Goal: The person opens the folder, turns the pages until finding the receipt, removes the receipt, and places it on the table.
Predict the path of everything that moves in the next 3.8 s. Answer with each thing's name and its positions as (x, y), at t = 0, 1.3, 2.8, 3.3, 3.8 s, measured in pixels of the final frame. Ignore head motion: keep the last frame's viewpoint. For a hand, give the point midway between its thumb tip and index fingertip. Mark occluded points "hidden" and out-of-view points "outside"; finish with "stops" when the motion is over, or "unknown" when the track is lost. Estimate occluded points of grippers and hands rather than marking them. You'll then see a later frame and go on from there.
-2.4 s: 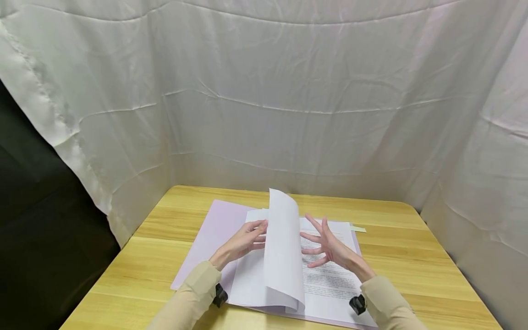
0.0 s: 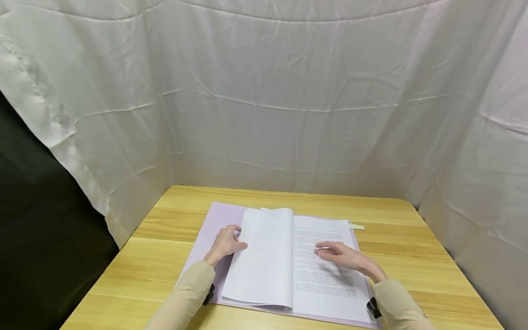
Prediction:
white printed page: (328, 267) (328, 267) (326, 263) (325, 258) (324, 253)
left hand: (245, 238) (253, 245) unknown
right hand: (318, 251) (332, 226) (338, 216) (336, 222) (337, 224)

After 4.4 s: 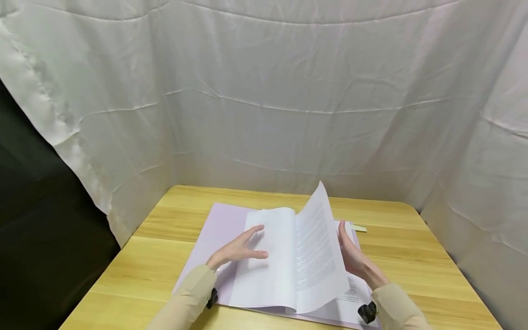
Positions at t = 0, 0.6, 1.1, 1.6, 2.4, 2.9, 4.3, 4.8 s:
white printed page: (319, 251) (313, 249) (300, 245) (286, 247) (277, 250) (270, 255) (265, 260) (266, 259)
white printed page: (353, 293) (353, 293) (353, 293) (353, 293) (353, 293) (353, 293) (332, 260) (331, 260)
left hand: (267, 240) (275, 229) (279, 222) (276, 218) (265, 227) (254, 233) (249, 239) (249, 239)
right hand: (328, 226) (325, 221) (320, 220) (315, 222) (323, 228) (336, 227) (343, 219) (343, 221)

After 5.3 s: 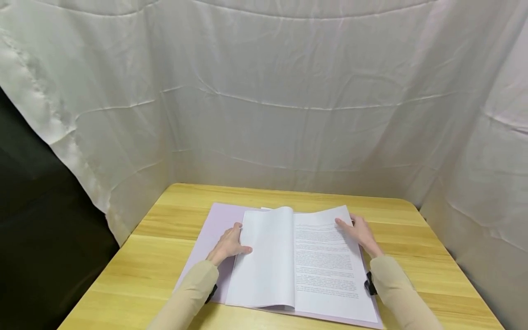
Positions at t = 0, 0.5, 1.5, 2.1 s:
white printed page: (328, 262) (331, 259) (325, 256) (314, 251)
left hand: (248, 237) (252, 235) (261, 230) (270, 228)
right hand: (340, 218) (337, 232) (338, 220) (330, 221)

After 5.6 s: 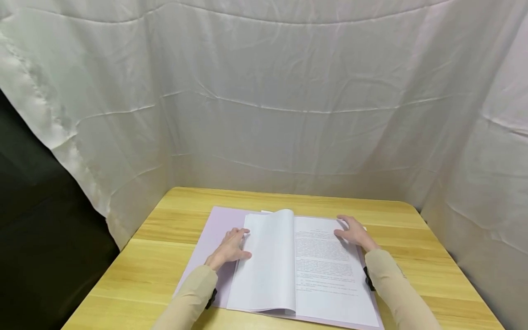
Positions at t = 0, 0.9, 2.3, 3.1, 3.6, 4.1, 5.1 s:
white printed page: (330, 269) (330, 268) (330, 266) (329, 260) (323, 256) (313, 254) (283, 252)
left hand: (252, 243) (256, 249) (256, 249) (258, 242) (261, 239) (265, 233) (268, 222)
right hand: (337, 224) (339, 220) (340, 221) (343, 223) (340, 220) (330, 219) (312, 229)

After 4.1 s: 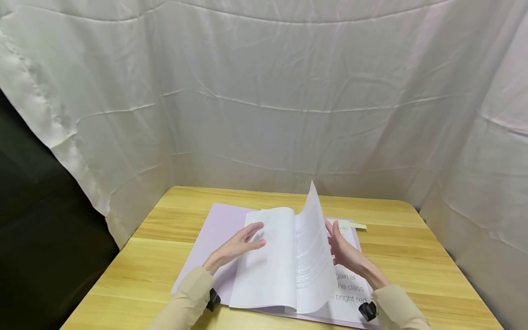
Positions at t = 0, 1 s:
white printed page: (314, 252) (283, 251)
left hand: (265, 232) (268, 221)
right hand: (330, 218) (312, 228)

